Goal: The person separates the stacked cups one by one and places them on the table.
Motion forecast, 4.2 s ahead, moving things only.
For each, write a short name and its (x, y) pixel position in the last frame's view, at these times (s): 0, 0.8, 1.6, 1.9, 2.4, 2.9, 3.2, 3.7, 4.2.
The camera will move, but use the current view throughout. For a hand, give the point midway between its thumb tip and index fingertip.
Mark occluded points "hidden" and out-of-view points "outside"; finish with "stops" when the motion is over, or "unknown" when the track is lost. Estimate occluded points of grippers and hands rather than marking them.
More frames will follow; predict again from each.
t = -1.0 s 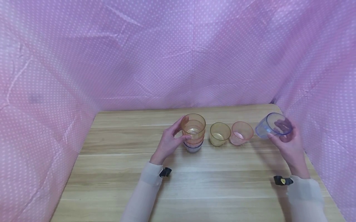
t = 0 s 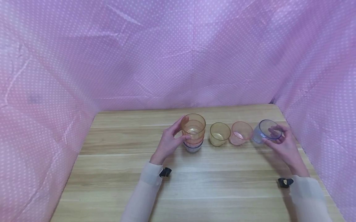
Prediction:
right hand: (270, 134) (268, 135) (277, 134) (283, 132) (279, 130) (257, 129) (240, 130) (218, 132) (203, 128)

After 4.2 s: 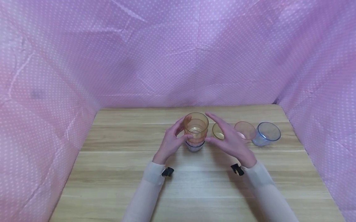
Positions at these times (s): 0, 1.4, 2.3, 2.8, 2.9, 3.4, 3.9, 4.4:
right hand: (206, 127) (201, 126) stops

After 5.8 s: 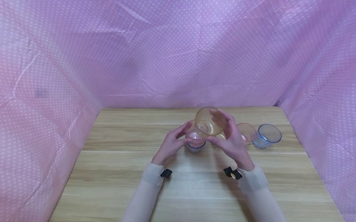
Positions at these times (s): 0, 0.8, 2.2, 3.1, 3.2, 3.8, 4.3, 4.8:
yellow translucent cup: (209, 122) (222, 124) (246, 126) (262, 129) (264, 129) (270, 134) (273, 136) (274, 140)
right hand: (212, 125) (224, 125) (250, 128) (266, 132) (267, 133) (275, 137) (277, 140) (279, 143)

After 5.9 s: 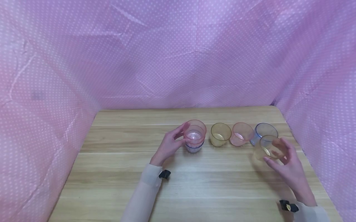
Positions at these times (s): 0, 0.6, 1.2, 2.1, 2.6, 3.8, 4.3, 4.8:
right hand: (274, 150) (271, 153) (273, 154) (279, 154) (286, 149) (232, 141) (212, 139) (203, 136)

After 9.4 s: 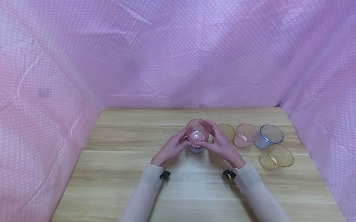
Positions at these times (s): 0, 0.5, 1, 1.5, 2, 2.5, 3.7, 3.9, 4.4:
pink translucent cup: (198, 132) (199, 131) (201, 129) (205, 128) (211, 130) (225, 132) (244, 142) (245, 144) (246, 147)
right hand: (199, 133) (201, 132) (203, 131) (207, 130) (213, 132) (226, 135) (248, 145) (248, 146) (249, 149)

